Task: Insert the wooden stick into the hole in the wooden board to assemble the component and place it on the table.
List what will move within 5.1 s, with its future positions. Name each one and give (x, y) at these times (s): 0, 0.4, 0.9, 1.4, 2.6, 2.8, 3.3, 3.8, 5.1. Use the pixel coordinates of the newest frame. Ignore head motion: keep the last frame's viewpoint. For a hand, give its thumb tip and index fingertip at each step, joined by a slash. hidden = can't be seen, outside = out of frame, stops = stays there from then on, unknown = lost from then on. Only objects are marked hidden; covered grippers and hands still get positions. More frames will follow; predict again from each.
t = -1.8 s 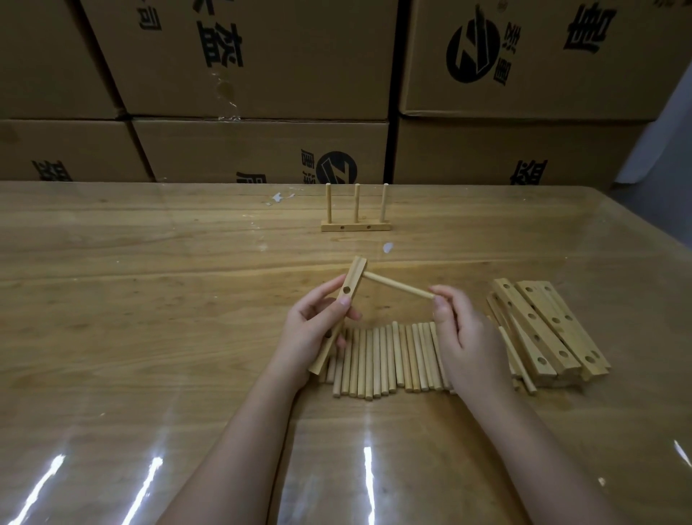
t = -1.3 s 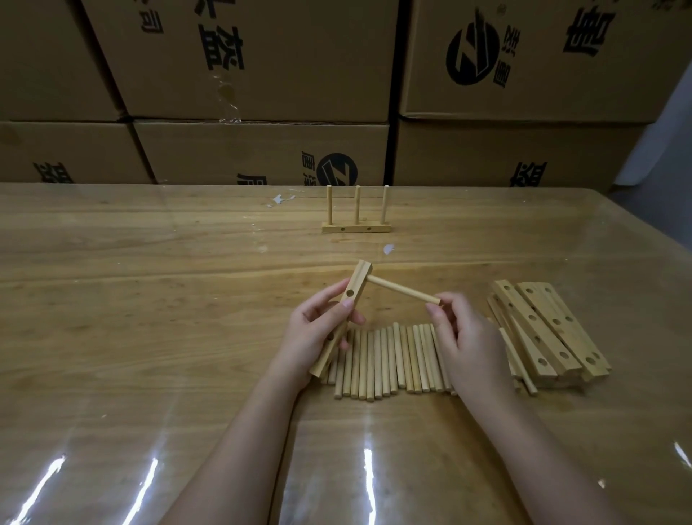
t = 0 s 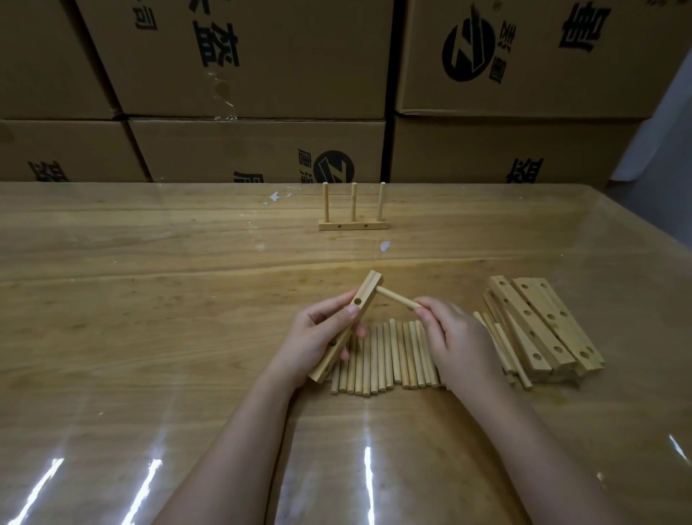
wooden board with holes: (345, 326) (348, 328) (346, 324) (316, 305) (348, 313) (351, 317) (351, 323) (352, 327) (354, 331)
wooden stick: (410, 303) (411, 306) (410, 303) (341, 240) (357, 243) (363, 245) (383, 258) (388, 263) (392, 273)
wooden stick: hidden hidden hidden (444, 337) (411, 304) (398, 312) (396, 314) (396, 316) (398, 321)
left hand: (357, 311)/(366, 289) (360, 314)/(369, 290) (358, 310)/(365, 288) (314, 280)/(326, 270) (344, 295)/(358, 295) (346, 298)/(361, 296) (349, 306)/(364, 305) (351, 310)/(366, 311) (359, 316)/(367, 324)
right hand: (419, 310)/(410, 299) (419, 310)/(406, 306) (415, 305)/(405, 299) (422, 320)/(438, 298) (411, 308)/(407, 301) (397, 317)/(393, 309) (395, 316)/(392, 311) (396, 316)/(392, 310) (399, 320)/(392, 318)

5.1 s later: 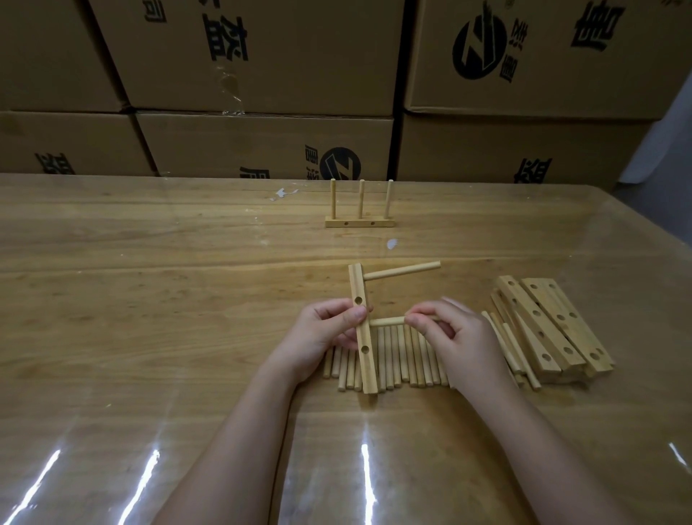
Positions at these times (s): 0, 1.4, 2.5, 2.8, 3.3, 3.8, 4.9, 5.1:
wooden board with holes: (363, 328) (356, 324) (357, 328) (357, 328) (356, 315) (349, 314) (341, 317) (340, 314)
wooden stick: (402, 271) (400, 272) (401, 276) (402, 277) (407, 270) (410, 284) (399, 279) (398, 275)
wooden stick: (408, 319) (403, 317) (404, 319) (403, 320) (404, 311) (394, 325) (386, 327) (385, 322)
left hand: (368, 313)/(376, 322) (360, 302)/(375, 307) (362, 306)/(375, 322) (363, 306)/(373, 324) (353, 292)/(372, 303) (357, 292)/(366, 293) (354, 292)/(366, 301) (352, 288)/(365, 299)
right hand: (408, 318)/(402, 316) (424, 314)/(419, 339) (421, 312)/(426, 345) (420, 312)/(426, 345) (425, 309)/(422, 336) (394, 325)/(385, 317) (385, 330)/(379, 320) (378, 323)/(374, 305)

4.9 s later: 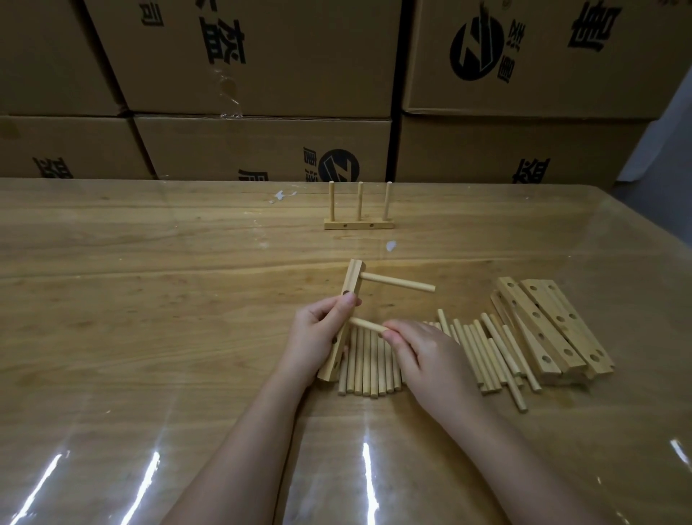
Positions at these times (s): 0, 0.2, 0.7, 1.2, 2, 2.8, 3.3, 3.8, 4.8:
wooden board with holes: (341, 320) (340, 317) (307, 305) (314, 306) (323, 309) (324, 309) (331, 304) (316, 302) (321, 308)
wooden stick: (398, 281) (397, 277) (332, 240) (327, 237) (353, 247) (359, 250) (343, 236) (330, 235) (354, 250)
wooden stick: (385, 330) (384, 325) (338, 280) (335, 270) (359, 288) (363, 293) (361, 273) (345, 274) (361, 295)
wooden stick: hidden hidden hidden hidden hidden hidden (434, 303) (369, 330) (365, 340)
left hand: (353, 296)/(365, 304) (350, 291)/(364, 302) (303, 272)/(321, 286) (305, 275)/(330, 292) (319, 277)/(340, 295) (322, 277)/(345, 296) (322, 275)/(342, 286) (300, 271)/(328, 293) (312, 276)/(335, 292)
right hand: (384, 334)/(378, 323) (377, 327)/(374, 309) (427, 319)/(440, 296) (432, 325)/(444, 302) (420, 329)/(429, 308) (448, 322)/(454, 306) (430, 301)/(428, 297) (376, 324)/(371, 327) (367, 336)/(364, 340)

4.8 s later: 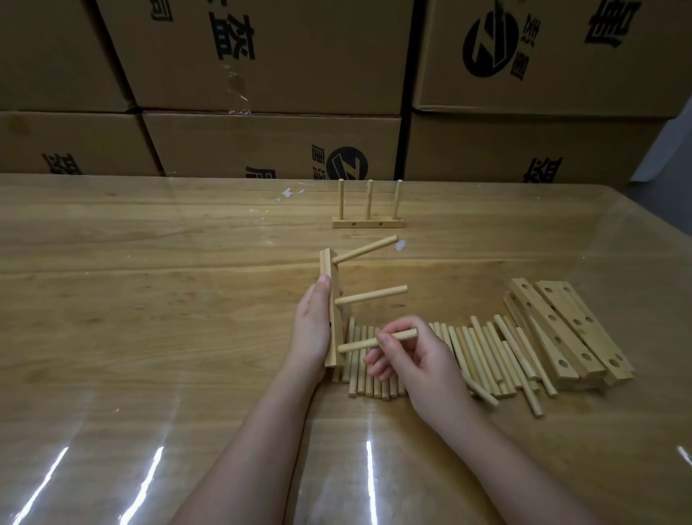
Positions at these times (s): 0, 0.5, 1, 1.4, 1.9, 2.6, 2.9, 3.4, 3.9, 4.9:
wooden board with holes: (332, 307) (331, 308) (332, 308) (338, 308) (336, 310) (334, 307) (340, 308) (345, 312) stops
wooden stick: (365, 249) (365, 253) (368, 254) (375, 258) (378, 263) (373, 259) (383, 258) (396, 266) (399, 272) (399, 271)
wooden stick: (372, 294) (373, 297) (374, 298) (380, 302) (380, 307) (377, 302) (385, 304) (390, 314) stops
wooden stick: (377, 341) (377, 342) (380, 342) (383, 345) (379, 351) (377, 347) (386, 350) (388, 360) (385, 368) (386, 367)
left hand: (323, 275)/(346, 292) (322, 276)/(345, 287) (322, 277)/(344, 286) (332, 278)/(346, 294) (331, 277)/(347, 297) (329, 277)/(345, 293) (337, 277)/(358, 293) (349, 281)/(367, 296) (351, 283)/(369, 305) (351, 283)/(368, 302)
right hand: (379, 337)/(377, 341) (378, 337)/(375, 340) (380, 334)/(378, 341) (386, 343)/(379, 335) (382, 346)/(377, 348) (376, 344)/(368, 336) (432, 308)/(430, 289) (418, 319)/(406, 306) stops

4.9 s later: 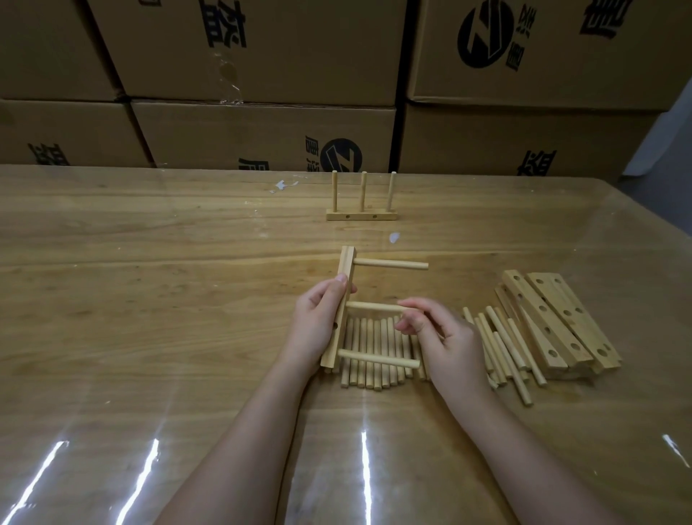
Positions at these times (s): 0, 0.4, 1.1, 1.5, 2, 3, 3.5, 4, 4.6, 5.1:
wooden board with holes: (337, 306) (335, 304) (348, 283) (367, 288) (365, 300) (368, 302) (365, 301) (390, 289) (384, 279) (367, 244)
wooden stick: (391, 263) (389, 259) (314, 228) (328, 235) (315, 250) (318, 252) (317, 255) (346, 241) (338, 236) (333, 220)
wooden stick: (383, 307) (383, 303) (357, 238) (373, 244) (360, 254) (362, 256) (360, 258) (389, 244) (382, 237) (366, 218)
wooden stick: (378, 358) (376, 355) (403, 251) (419, 253) (407, 257) (410, 259) (405, 259) (436, 247) (428, 236) (398, 216)
left hand: (343, 275)/(361, 294) (338, 273)/(357, 289) (346, 275)/(345, 273) (341, 273)/(344, 272) (310, 262)/(326, 271) (316, 263)/(332, 276) (313, 267)/(327, 283) (344, 281)/(343, 272) (334, 284)/(332, 265) (334, 244)/(325, 234)
right hand: (409, 313)/(397, 301) (405, 309)/(401, 283) (409, 307)/(409, 281) (416, 303)/(413, 285) (409, 308)/(405, 290) (406, 307)/(406, 289) (406, 304)/(403, 287) (434, 296)/(431, 276) (430, 294)/(444, 270) (429, 296)/(416, 290)

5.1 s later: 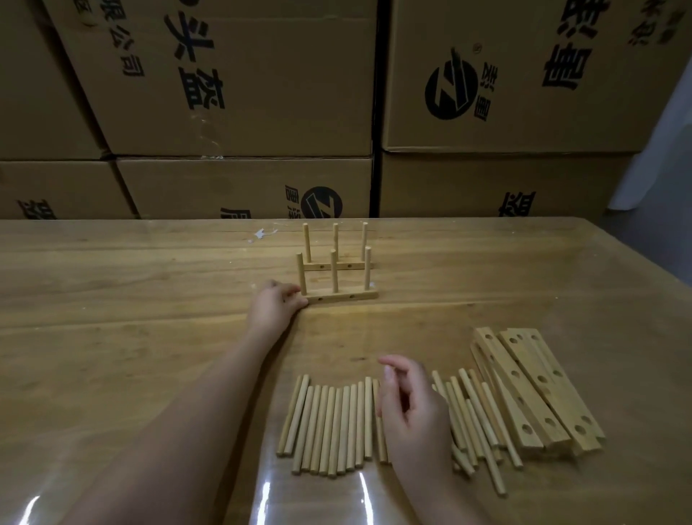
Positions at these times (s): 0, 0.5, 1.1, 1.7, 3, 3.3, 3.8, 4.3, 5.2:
wooden board with holes: (338, 297) (336, 271) stops
wooden stick: (302, 274) (304, 248) stops
wooden stick: (334, 272) (334, 248) stops
wooden stick: (368, 268) (364, 246) stops
wooden board with holes: (549, 388) (549, 388) (549, 388) (549, 388) (549, 388) (548, 383) (535, 371) (328, 397) (280, 386)
left hand: (305, 298)/(297, 286) (309, 274)/(296, 266) (319, 269)/(297, 267) (313, 278)/(297, 255) (296, 372)/(303, 363) (297, 372)/(304, 364) (300, 373)/(306, 363) (312, 368)/(325, 363) (282, 353)/(308, 356)
right hand: (384, 370)/(370, 362) (376, 372)/(363, 367) (370, 375)/(358, 373) (367, 376)/(357, 376) (496, 371)/(515, 341) (511, 379)/(518, 336) (507, 345)/(518, 316) (336, 358)/(366, 326) (410, 385)/(420, 356)

